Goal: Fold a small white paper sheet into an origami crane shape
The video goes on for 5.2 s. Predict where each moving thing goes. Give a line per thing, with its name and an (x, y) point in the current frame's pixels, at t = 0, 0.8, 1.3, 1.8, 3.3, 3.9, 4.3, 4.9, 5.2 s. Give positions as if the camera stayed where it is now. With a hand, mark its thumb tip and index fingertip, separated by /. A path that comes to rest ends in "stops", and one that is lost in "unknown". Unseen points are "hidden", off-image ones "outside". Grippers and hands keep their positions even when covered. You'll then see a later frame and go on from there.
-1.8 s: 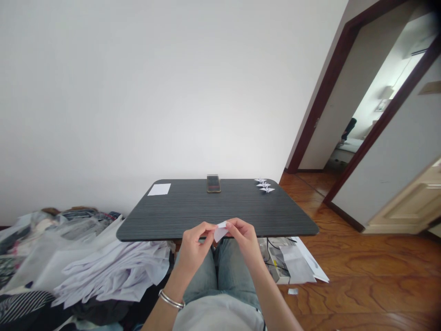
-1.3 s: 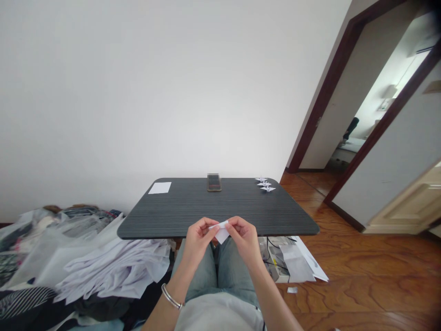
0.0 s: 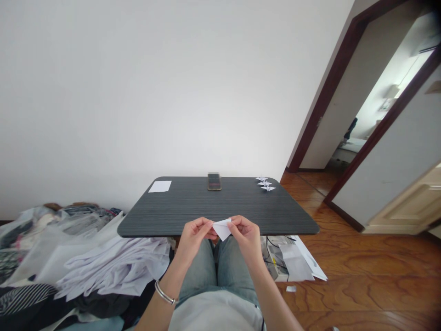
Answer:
left hand: (214, 222)/(217, 227) (218, 223)/(216, 229) (218, 225)/(217, 230) (220, 223)/(218, 229) (223, 228)/(221, 231) (217, 222)/(219, 226) (220, 224)/(219, 231) (222, 224)/(221, 231) (224, 225)/(222, 231)

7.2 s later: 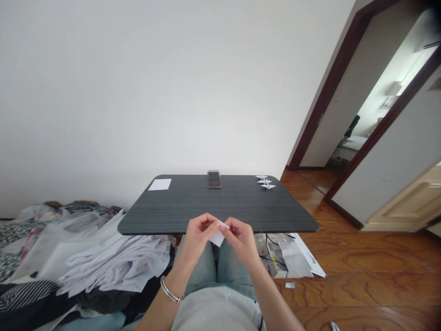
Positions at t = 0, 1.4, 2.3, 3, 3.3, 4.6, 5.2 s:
small folded white paper: (218, 234) (223, 228) (218, 220) (225, 224) (226, 225) (220, 229) (221, 230)
left hand: (222, 223)/(220, 228) (220, 224)/(218, 230) (213, 219)/(210, 219) (221, 235)/(223, 227) (221, 239)/(224, 236) (221, 228)/(222, 224) (219, 227)/(219, 226)
right hand: (221, 227)/(225, 237) (228, 221)/(231, 232) (233, 220)/(226, 213) (226, 230)/(225, 233) (229, 233)/(229, 237) (225, 234)/(226, 241) (226, 226)/(230, 228)

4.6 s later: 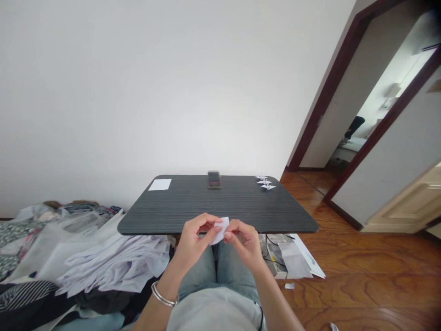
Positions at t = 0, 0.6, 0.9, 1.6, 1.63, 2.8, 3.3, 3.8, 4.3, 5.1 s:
left hand: (221, 227)/(223, 224) (220, 227)/(219, 225) (219, 227)/(216, 232) (215, 222)/(212, 228) (215, 221)/(212, 228) (213, 220)/(211, 210) (213, 225)/(212, 210) (214, 222)/(212, 208) (215, 223)/(212, 224) (216, 225)/(218, 225)
right hand: (225, 233)/(226, 241) (226, 226)/(230, 228) (224, 227)/(228, 228) (217, 230)/(215, 235) (217, 230)/(216, 235) (218, 228)/(218, 233) (219, 227)/(217, 232) (215, 230)/(216, 237) (223, 223)/(223, 224) (222, 226)/(223, 227)

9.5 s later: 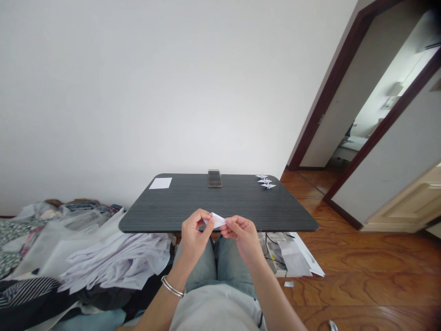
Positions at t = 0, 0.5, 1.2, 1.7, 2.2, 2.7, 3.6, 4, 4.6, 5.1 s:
small folded white paper: (217, 221) (217, 220) (216, 221) (217, 222) (214, 224) (213, 223) (216, 226) (217, 229) stops
left hand: (213, 219)/(212, 224) (213, 218)/(211, 223) (213, 218)/(212, 224) (211, 214)/(210, 217) (219, 218)/(216, 218) (208, 211)/(213, 211) (217, 218)/(218, 222) (219, 220)/(215, 226) (222, 221)/(217, 227) (222, 223)/(218, 229)

